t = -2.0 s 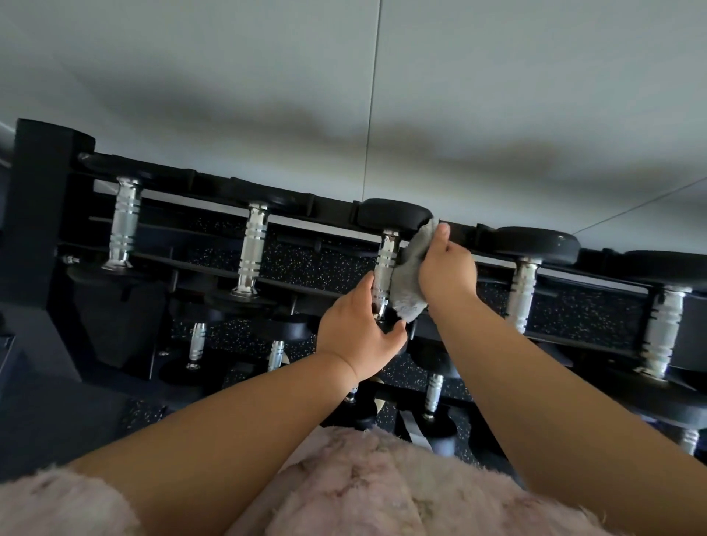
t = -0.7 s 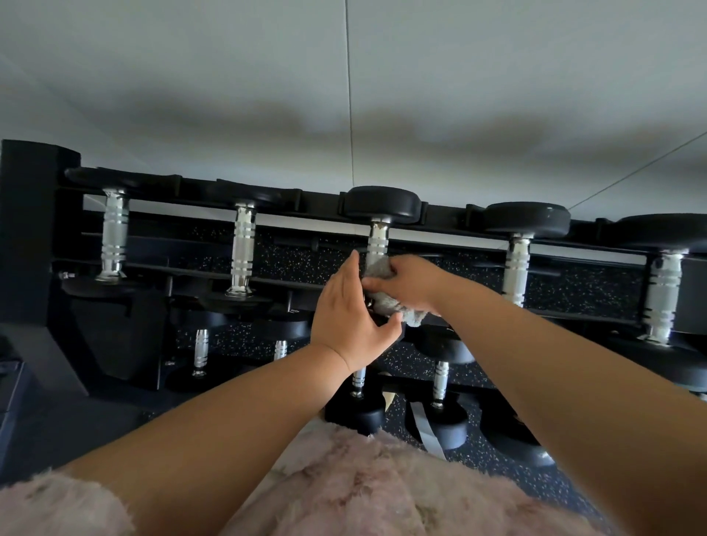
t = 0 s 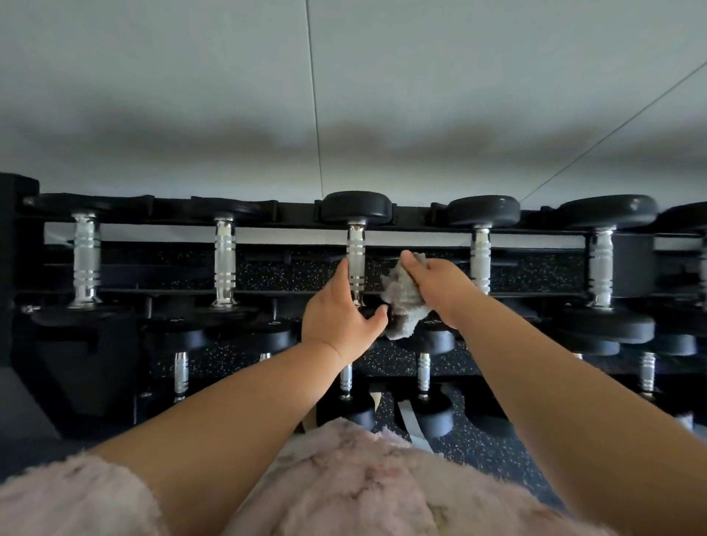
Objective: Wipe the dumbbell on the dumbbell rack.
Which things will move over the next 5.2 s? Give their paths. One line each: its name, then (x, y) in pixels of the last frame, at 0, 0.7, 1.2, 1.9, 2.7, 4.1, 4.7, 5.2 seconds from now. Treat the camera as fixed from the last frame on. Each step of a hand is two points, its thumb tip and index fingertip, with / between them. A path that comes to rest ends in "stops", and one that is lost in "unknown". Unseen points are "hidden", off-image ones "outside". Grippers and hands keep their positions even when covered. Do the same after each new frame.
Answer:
grey cleaning cloth: (403, 296) (471, 329) (488, 352) (500, 346) (454, 357) (459, 337) (530, 277) (478, 294)
left hand: (388, 303)/(344, 257) (386, 306)/(368, 271) (419, 308)/(387, 295) (419, 307)/(390, 287) (460, 290)/(500, 261) (489, 296)/(487, 270) (465, 303)/(448, 257) (411, 301)/(389, 292)
right hand: (400, 252)/(398, 282) (462, 329)/(483, 302) (527, 295)/(504, 312) (515, 297)/(508, 318) (507, 316)/(508, 324) (520, 317)/(480, 322) (535, 273)/(515, 277) (477, 280)/(481, 267)

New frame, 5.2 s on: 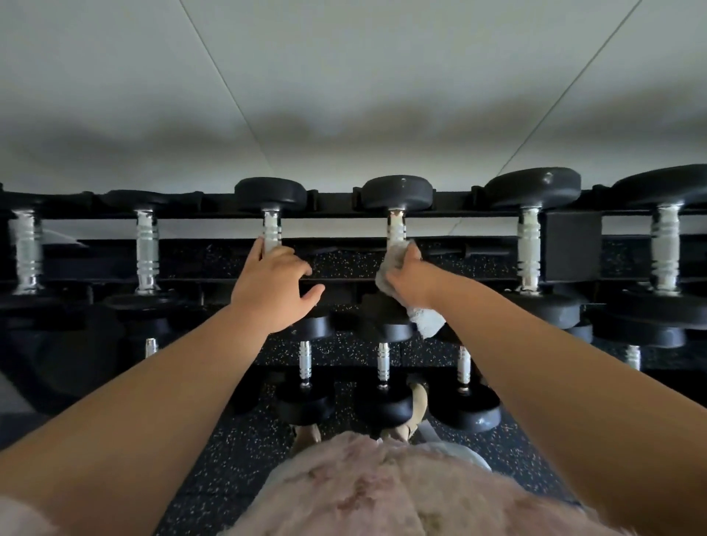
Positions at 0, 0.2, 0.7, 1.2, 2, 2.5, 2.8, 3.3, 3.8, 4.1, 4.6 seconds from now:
grey cleaning cloth: (398, 279) (394, 272) (386, 272) (386, 270) (378, 179) (412, 207) (368, 189) (368, 186) (375, 193) (393, 208) (392, 205)
left hand: (322, 286)/(307, 278) (315, 284)/(305, 283) (310, 285)/(302, 285) (307, 284)/(301, 287) (304, 286)/(297, 292) stops
right hand: (391, 264)/(406, 251) (383, 262)/(396, 265) (378, 271)/(398, 275) (384, 264)/(405, 271) (376, 184)/(391, 154) (425, 175)/(434, 202) (345, 170)/(358, 180) (351, 189)/(376, 181) (375, 175)/(397, 195) (354, 182)/(390, 197) (357, 180)/(392, 190)

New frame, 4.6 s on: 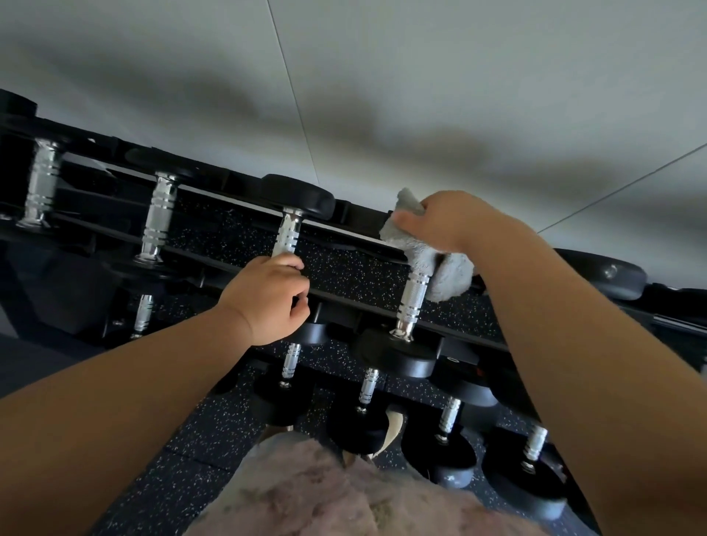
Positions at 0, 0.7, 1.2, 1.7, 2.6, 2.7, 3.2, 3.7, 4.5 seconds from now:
grey cleaning cloth: (425, 249) (422, 235) (436, 232) (439, 280) (599, 300) (594, 273) (607, 302) (572, 265) (588, 279)
left hand: (302, 304)/(296, 311) (303, 305)/(296, 312) (302, 304)/(296, 310) (304, 304)/(299, 309) (464, 349)/(448, 326) (463, 362)/(447, 334) (458, 357)/(432, 349) (449, 355)/(426, 349) (449, 353)/(427, 352)
right hand: (395, 212)/(430, 232) (451, 200)/(450, 241) (455, 213)/(478, 213) (475, 269)/(461, 279) (624, 280)/(627, 253) (590, 281)/(605, 242) (659, 261)/(626, 250) (580, 265)/(573, 239) (601, 274)/(600, 248)

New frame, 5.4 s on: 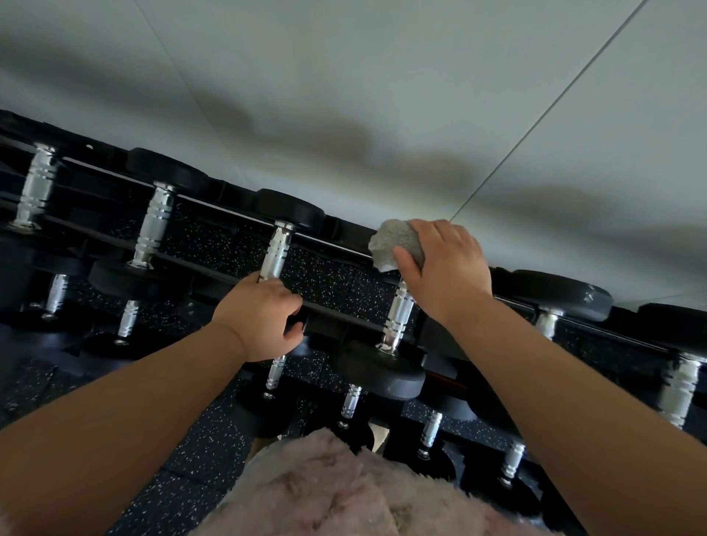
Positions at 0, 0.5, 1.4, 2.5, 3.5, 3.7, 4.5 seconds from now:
grey cleaning cloth: (395, 243) (415, 262) (414, 260) (423, 262) (391, 328) (380, 325) (383, 363)
right hand: (398, 245)/(412, 227) (402, 240)/(406, 232) (437, 232)/(450, 253) (410, 279)/(412, 281) (391, 336)/(413, 331) (387, 307)/(396, 329) (338, 370)/(346, 353)

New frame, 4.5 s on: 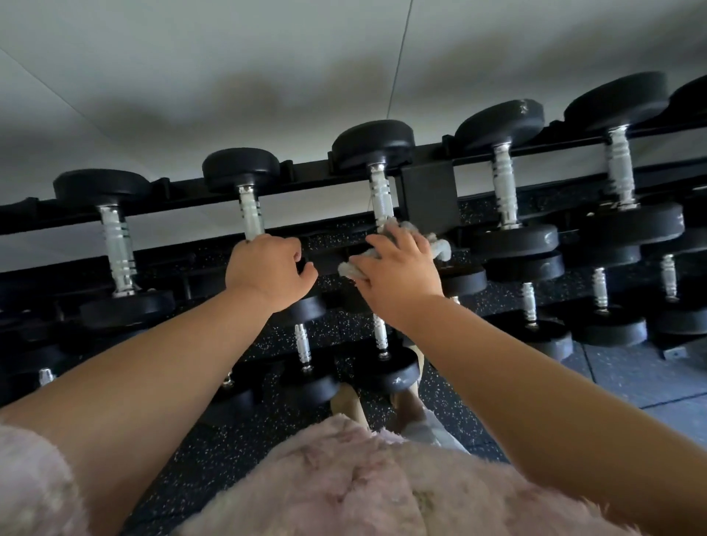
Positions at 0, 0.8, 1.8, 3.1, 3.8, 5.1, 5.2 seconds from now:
grey cleaning cloth: (392, 252) (401, 253) (347, 280) (422, 275) (523, 243) (513, 235) (486, 241)
left hand: (309, 262)/(294, 268) (308, 263)/(291, 270) (310, 264)/(292, 269) (318, 261)/(298, 267) (439, 230)/(418, 213) (431, 232)/(424, 238) (431, 232)/(423, 238)
right hand: (359, 277)/(357, 265) (397, 257)/(421, 232) (368, 251)/(379, 273) (445, 254)/(434, 264) (535, 242)/(561, 220) (509, 233)/(516, 233) (495, 236)/(496, 235)

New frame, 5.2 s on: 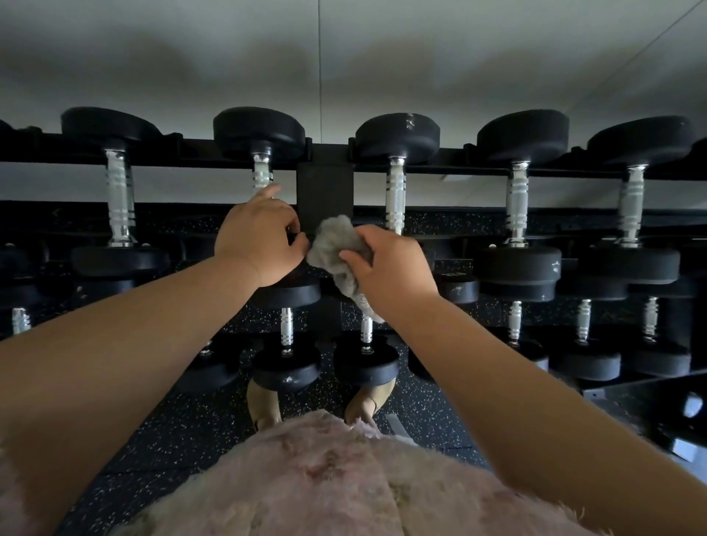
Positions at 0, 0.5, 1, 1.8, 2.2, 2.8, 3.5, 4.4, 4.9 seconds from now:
grey cleaning cloth: (340, 254) (370, 253) (385, 269) (390, 264) (375, 252) (398, 246) (365, 257) (391, 246) (402, 246)
right hand: (348, 251)/(354, 250) (398, 241)/(408, 217) (404, 259)/(415, 238) (418, 229)/(424, 242) (360, 267)/(413, 232) (346, 258)/(337, 220) (384, 284)/(362, 264) (385, 213)/(406, 217) (395, 208)/(406, 217)

